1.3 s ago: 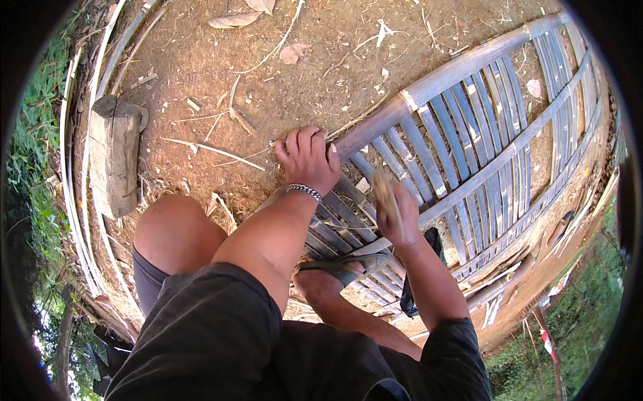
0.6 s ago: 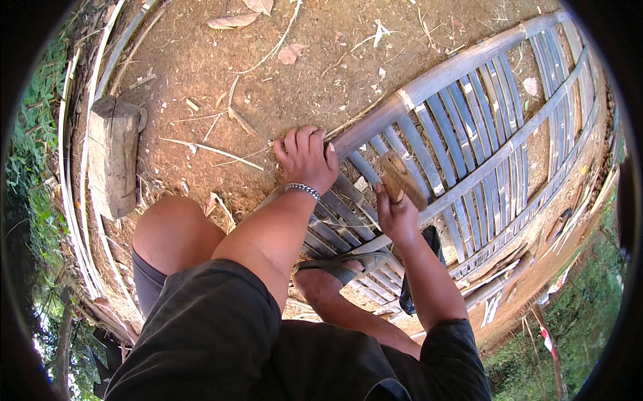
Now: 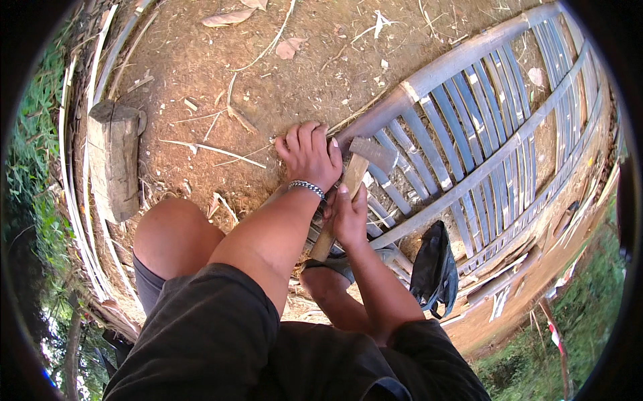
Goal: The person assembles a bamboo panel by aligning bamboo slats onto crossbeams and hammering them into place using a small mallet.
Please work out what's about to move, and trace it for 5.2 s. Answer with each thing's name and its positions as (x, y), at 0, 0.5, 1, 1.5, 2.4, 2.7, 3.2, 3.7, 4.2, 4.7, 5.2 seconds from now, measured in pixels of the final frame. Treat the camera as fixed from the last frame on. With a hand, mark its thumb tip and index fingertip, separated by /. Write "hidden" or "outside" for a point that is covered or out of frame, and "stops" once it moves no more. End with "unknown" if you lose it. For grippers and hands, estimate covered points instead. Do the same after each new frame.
small hammer with wooden handle: (352, 178) (357, 178) (373, 215) (383, 191) (427, 182) (433, 258) (375, 273) (380, 265) (385, 275) stops
black plastic bag: (434, 269) (434, 269) (434, 269) (434, 269) (434, 269) (434, 269) (434, 269) (434, 269) (440, 286) (434, 262) (434, 268)
left hand: (332, 145)/(324, 126) (333, 144)/(324, 125) (333, 144)/(325, 124) (333, 145)/(324, 127) (329, 142)/(321, 123) (326, 137)/(320, 120) (320, 130)/(312, 111) (314, 116)/(302, 99) (316, 113)/(302, 96) (322, 119)/(307, 103) (346, 117)/(338, 98)
right hand: (345, 187)/(345, 186) (348, 186)/(348, 188) (387, 213)/(378, 185) (393, 185)/(391, 166) (413, 201)/(422, 193) (421, 274)/(428, 272) (383, 290)/(391, 279) (370, 285)/(380, 273) (426, 274)/(430, 269) (428, 246)/(432, 238) (442, 290)/(446, 282)

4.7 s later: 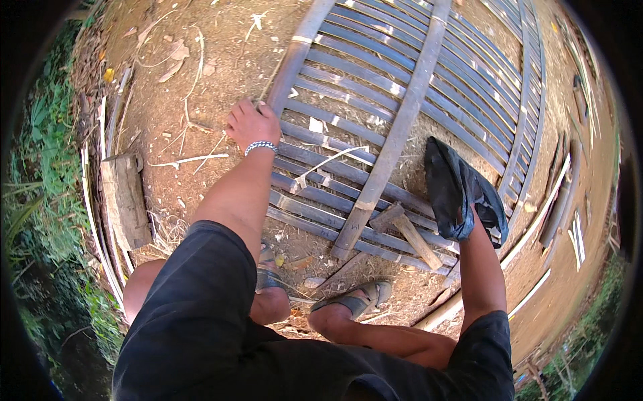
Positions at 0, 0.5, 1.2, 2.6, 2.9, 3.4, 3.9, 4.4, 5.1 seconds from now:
black plastic bag: (460, 192) (458, 190) (455, 163) stops
left hand: (262, 105)/(248, 100) (277, 91)/(264, 83) (284, 84)/(278, 79) (298, 86)/(280, 83) (298, 85)/(279, 83) (288, 83)/(278, 84) stops
right hand: (450, 186)/(450, 176) (486, 215)/(485, 203) (346, 100)/(346, 95) (313, 94)/(313, 90) (311, 91)/(311, 89) (311, 91)/(312, 89) (315, 94)/(316, 89) (314, 94)/(313, 91) (309, 95)/(311, 91)

